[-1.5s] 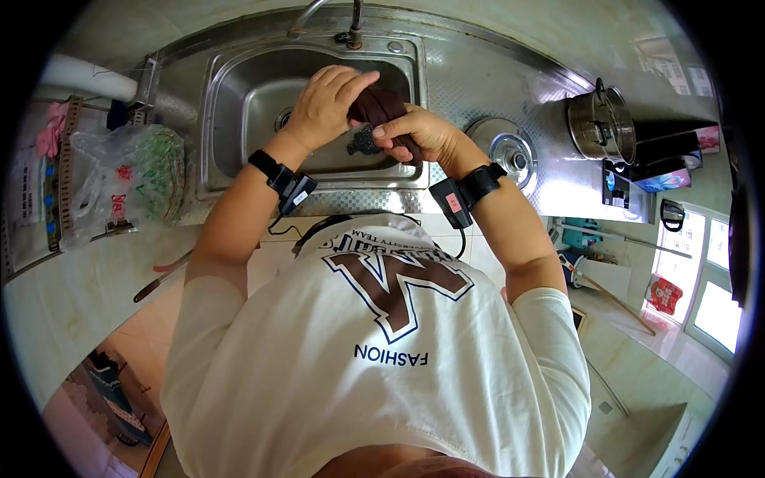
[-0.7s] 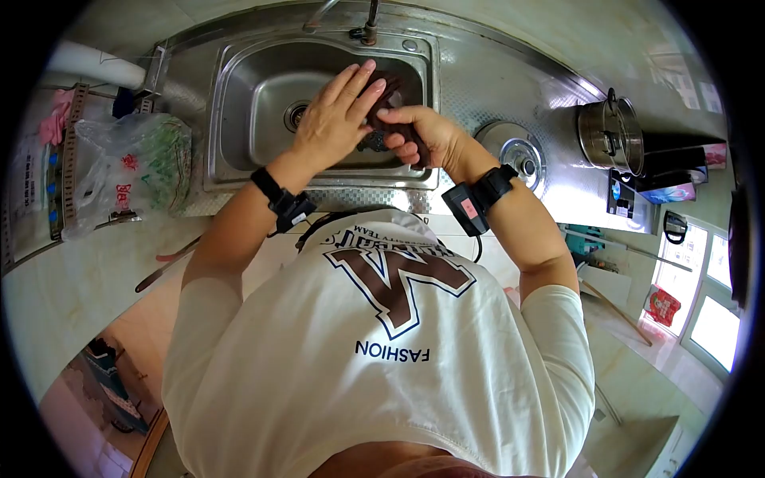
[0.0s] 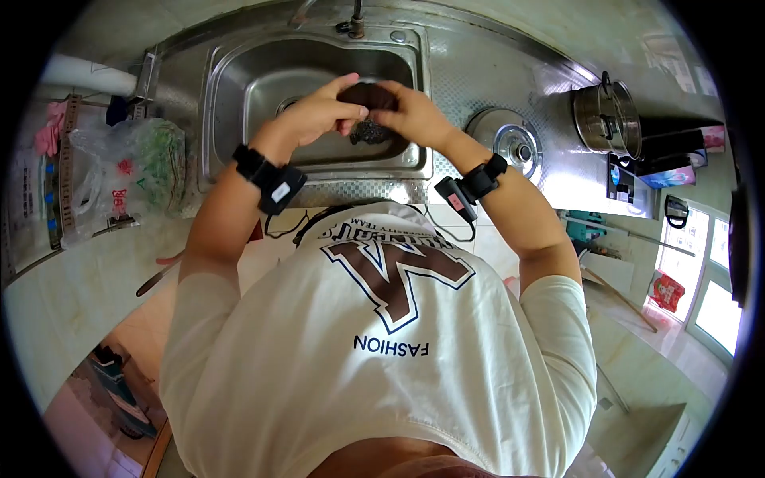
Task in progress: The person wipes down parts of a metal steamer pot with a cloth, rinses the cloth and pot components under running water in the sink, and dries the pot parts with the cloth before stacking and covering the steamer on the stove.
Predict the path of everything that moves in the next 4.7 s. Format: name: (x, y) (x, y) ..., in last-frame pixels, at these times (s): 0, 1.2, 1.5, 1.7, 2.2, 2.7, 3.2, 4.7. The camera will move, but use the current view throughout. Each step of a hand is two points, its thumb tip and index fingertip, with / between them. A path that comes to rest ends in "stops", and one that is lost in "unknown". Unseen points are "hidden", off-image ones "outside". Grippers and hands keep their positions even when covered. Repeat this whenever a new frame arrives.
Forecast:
dark brown cloth: (368, 97) (356, 93) (345, 96) (341, 76) (380, 95) (380, 100) (382, 85) (400, 133)
left hand: (364, 117)/(358, 79) (351, 105)/(346, 94) (339, 110)/(336, 101) (338, 96)/(339, 94) (376, 108)/(365, 123) (369, 91)/(373, 88) (372, 77)/(372, 72) (387, 145)/(398, 132)
right hand: (375, 111)/(367, 90) (359, 100)/(354, 69) (497, 34)/(453, 14) (543, 54)/(489, 14) (396, 93)/(384, 99) (423, 83)/(398, 81) (386, 99)/(382, 85) (568, 194)/(554, 184)

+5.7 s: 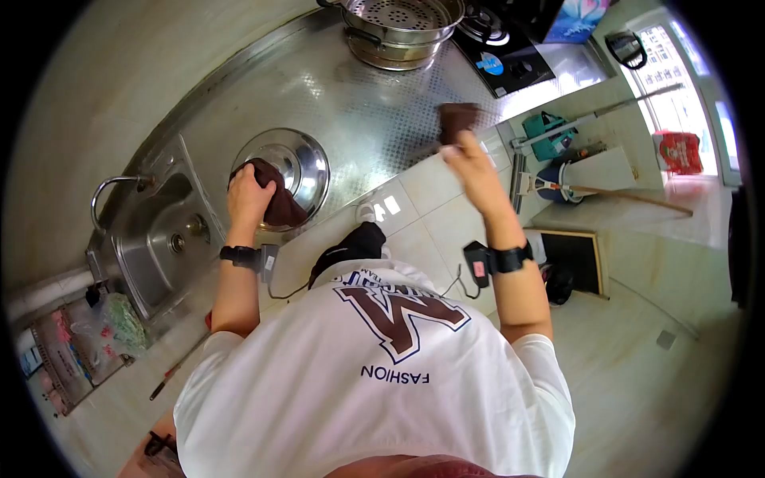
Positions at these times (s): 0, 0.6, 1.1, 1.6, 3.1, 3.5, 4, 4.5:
dark brown cloth: (276, 197) (268, 89) outside outside (353, 5) (328, 41) (242, 56) outside
dark brown cloth: (458, 121) (389, 99) stops
domed steel steamer lid with black knob: (285, 174) (300, 54) (355, 11) outside outside outside outside outside
left hand: (269, 182)/(252, 169) (274, 96)/(252, 76) outside outside (393, 15)/outside (363, 33)/outside (267, 52)/(247, 41) (363, 27)/outside
right hand: (445, 154)/(448, 136) (356, 37)/(340, 48) outside/(406, 21) outside outside outside outside outside

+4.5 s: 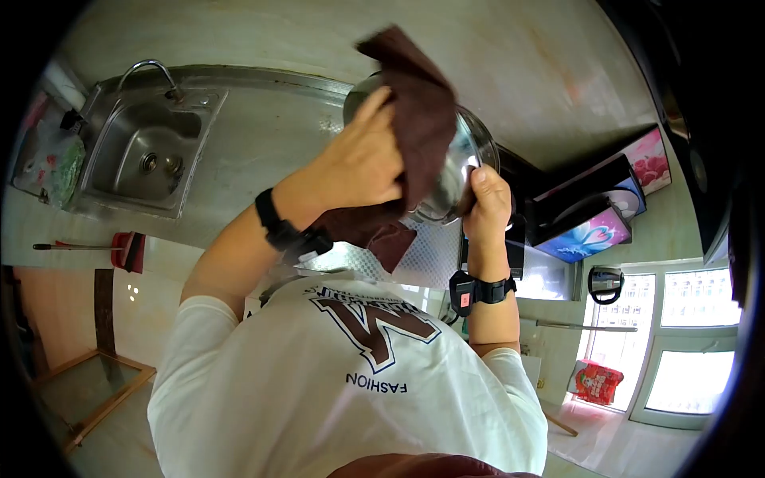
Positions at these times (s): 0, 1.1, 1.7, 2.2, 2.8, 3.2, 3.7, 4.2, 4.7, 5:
dark brown cloth: (418, 105) (298, 96) (339, 116) (336, 143) (310, 165) (269, 189) (282, 204) (294, 217) stops
domed steel steamer lid with black knob: (433, 149) (421, 112) (434, 128) (422, 125) (400, 145) (485, 132) (461, 146) stops
left hand: (400, 174)/(419, 137) (337, 104)/(328, 90) (363, 96)/(357, 75) (372, 122)/(374, 120) (333, 136)/(339, 142) (296, 180)/(283, 172) unknown
right hand: (485, 175)/(465, 177) (518, 174)/(477, 138) (524, 170)/(500, 142) (500, 165)/(471, 143) (427, 166)/(451, 142) (514, 126)/(520, 110) (478, 132)/(484, 115) (474, 128)/(479, 114) stops

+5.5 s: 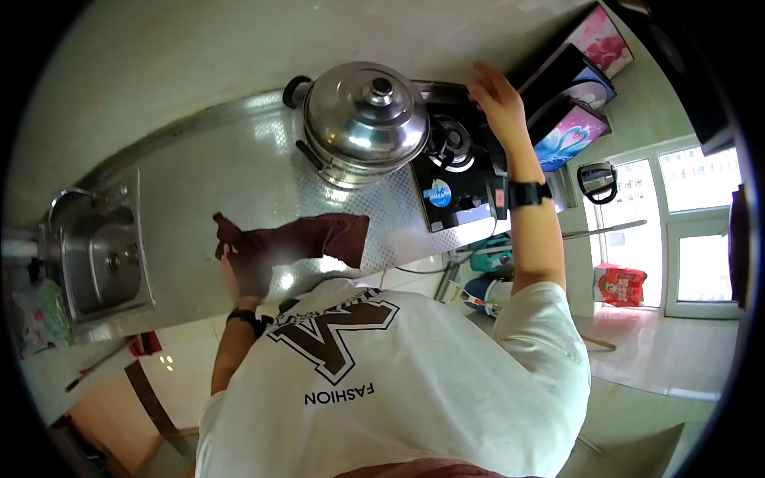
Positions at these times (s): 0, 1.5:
right hand: (467, 88)/(471, 70) (450, 164)/(437, 165)

